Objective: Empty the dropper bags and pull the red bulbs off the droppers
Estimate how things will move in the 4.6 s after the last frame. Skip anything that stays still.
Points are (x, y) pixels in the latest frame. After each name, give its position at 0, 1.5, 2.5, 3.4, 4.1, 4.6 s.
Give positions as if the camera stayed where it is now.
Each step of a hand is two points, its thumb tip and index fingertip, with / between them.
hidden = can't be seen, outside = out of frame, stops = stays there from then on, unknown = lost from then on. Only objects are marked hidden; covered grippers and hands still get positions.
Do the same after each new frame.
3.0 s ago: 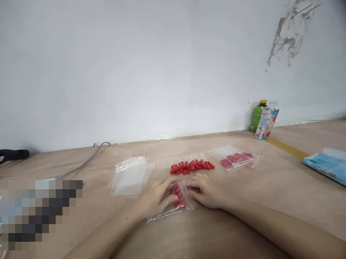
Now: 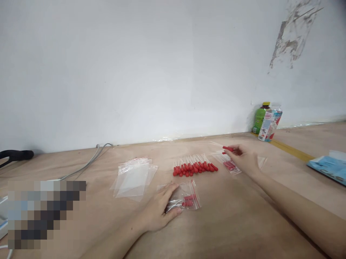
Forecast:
clear zip bag: (181, 198) (179, 200) (173, 210) (171, 207) (136, 178) (133, 178)
clear zip bag: (228, 161) (228, 161) (228, 161) (231, 156) (214, 149) (176, 211)
bunch of red-bulb droppers: (225, 147) (215, 164) (215, 164) (215, 164) hidden hidden
bunch of red-bulb droppers: (182, 202) (180, 204) (220, 151) (211, 163) hidden hidden
bunch of red-bulb droppers: hidden hidden hidden hidden (215, 149) (182, 205)
left hand: (179, 210)/(180, 186) (180, 210)/(182, 188) (180, 208)/(188, 196) (167, 188)/(164, 194) (131, 170)/(132, 166) (184, 207)/(190, 195)
right hand: (227, 150)/(227, 148) (190, 206)/(190, 205) (225, 149)/(221, 145) (232, 160)/(236, 159) (219, 153)/(222, 155) (194, 193)/(195, 195)

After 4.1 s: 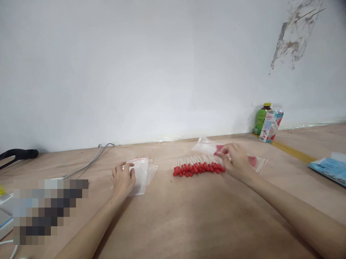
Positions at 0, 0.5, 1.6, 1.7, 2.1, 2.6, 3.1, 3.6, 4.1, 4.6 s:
clear zip bag: (213, 149) (175, 209) (177, 209) (177, 210) (177, 208) (176, 209) stops
bunch of red-bulb droppers: (215, 150) (181, 204) (181, 207) (181, 207) (181, 208) (180, 207) (180, 208) (180, 207) (179, 208) (179, 210)
left hand: (132, 170)/(133, 166) (183, 206)/(189, 194) (186, 195)/(196, 192) (188, 194)/(197, 194) (191, 196)/(193, 197) (189, 194)/(190, 197) (188, 194)/(189, 197) (186, 192)/(186, 197) (187, 193)/(189, 199) (188, 196)/(186, 203)
right hand: (219, 153)/(221, 155) (193, 193)/(195, 195) (193, 198)/(195, 204) (192, 199)/(195, 204) (190, 200)/(196, 204) (190, 195)/(196, 204) (193, 200)/(196, 204) (197, 195)/(192, 193) (196, 195)/(197, 201) (195, 195)/(199, 203)

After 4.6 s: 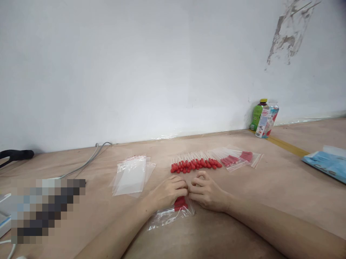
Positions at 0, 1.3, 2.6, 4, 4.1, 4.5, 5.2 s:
clear zip bag: (172, 207) (177, 196) (177, 196) (164, 192) (164, 193) (160, 200) (135, 178)
bunch of red-bulb droppers: (176, 206) (178, 196) (186, 192) (168, 161) (167, 162) (164, 167) (165, 166)
left hand: (185, 192)/(183, 198) (178, 206)/(180, 180) (179, 207)/(182, 185) (172, 201)/(175, 188) (171, 202)/(175, 190) (160, 188)/(157, 188) (137, 165)/(140, 164)
right hand: (191, 191)/(195, 198) (188, 205)/(185, 188) (193, 200)/(188, 190) (166, 161)/(163, 158) (164, 164)/(161, 165) (166, 169)/(166, 167) (194, 176)/(195, 176)

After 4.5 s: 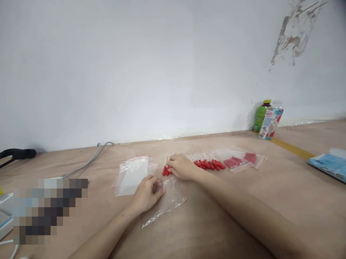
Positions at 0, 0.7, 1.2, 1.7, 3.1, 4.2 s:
clear zip bag: (163, 201) (138, 178) (135, 177) stops
clear zip bag: (231, 160) (231, 160) (231, 160) (231, 160) (199, 199) (196, 201)
left hand: (163, 189)/(160, 189) (141, 165)/(142, 164) (148, 174)/(146, 165) (148, 174)/(146, 166) (177, 193)/(178, 193) unknown
right hand: (170, 170)/(169, 168) (198, 177)/(199, 177) (171, 157)/(174, 161) (197, 146)/(200, 149) (193, 195)/(192, 193) (183, 191)/(174, 192)

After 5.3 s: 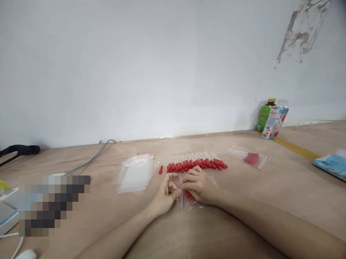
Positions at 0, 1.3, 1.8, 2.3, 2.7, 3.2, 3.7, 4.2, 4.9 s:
clear zip bag: (195, 196) (194, 189) (194, 189) (191, 189) (195, 190) (192, 189) stops
bunch of red-bulb droppers: hidden (192, 191) (191, 190) (184, 190) (185, 191) (148, 161) (165, 164) stops
bunch of red-bulb droppers: hidden (192, 183) (191, 183) (190, 183) (191, 184) (190, 185) (190, 185) (190, 185) (183, 186)
left hand: (185, 189)/(178, 178) (185, 195)/(188, 182) (182, 193)/(187, 189) (178, 190)/(182, 190) (184, 197)/(185, 190) (147, 165)/(150, 163) (165, 166)/(168, 163) (174, 185)/(177, 185) (177, 189)/(178, 186)
right hand: (185, 187)/(183, 192) (201, 191)/(199, 184) (201, 192)/(199, 184) (202, 192)/(199, 185) (202, 190)/(200, 185) (202, 191)/(199, 184) (201, 191)/(199, 185) (201, 192)/(198, 185) (201, 194)/(196, 186)

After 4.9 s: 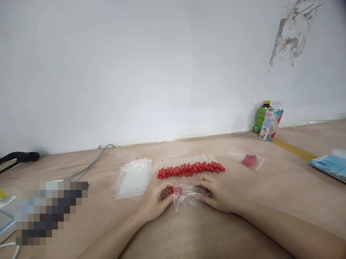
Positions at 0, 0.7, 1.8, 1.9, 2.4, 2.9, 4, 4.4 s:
clear zip bag: (190, 196) (187, 194) (124, 190) (125, 183) (134, 180) (129, 180) stops
clear zip bag: (247, 160) (247, 160) (245, 158) (244, 157) (240, 141) (176, 212) (175, 214) (176, 215)
bunch of red-bulb droppers: (181, 191) (164, 163) (160, 170) stops
left hand: (175, 193)/(176, 191) (163, 167)/(167, 165) (129, 165)/(133, 163) (132, 164)/(135, 164) (139, 166)/(141, 162) (175, 191)/(181, 186) (189, 198)/(199, 197) (188, 197)/(195, 202)
right hand: (199, 198)/(194, 190) (199, 198)/(193, 189) (230, 156)/(230, 153) (235, 159)/(239, 156) (246, 151)/(243, 148) (188, 222)/(177, 213) (198, 201)/(195, 202) (199, 200)/(199, 203)

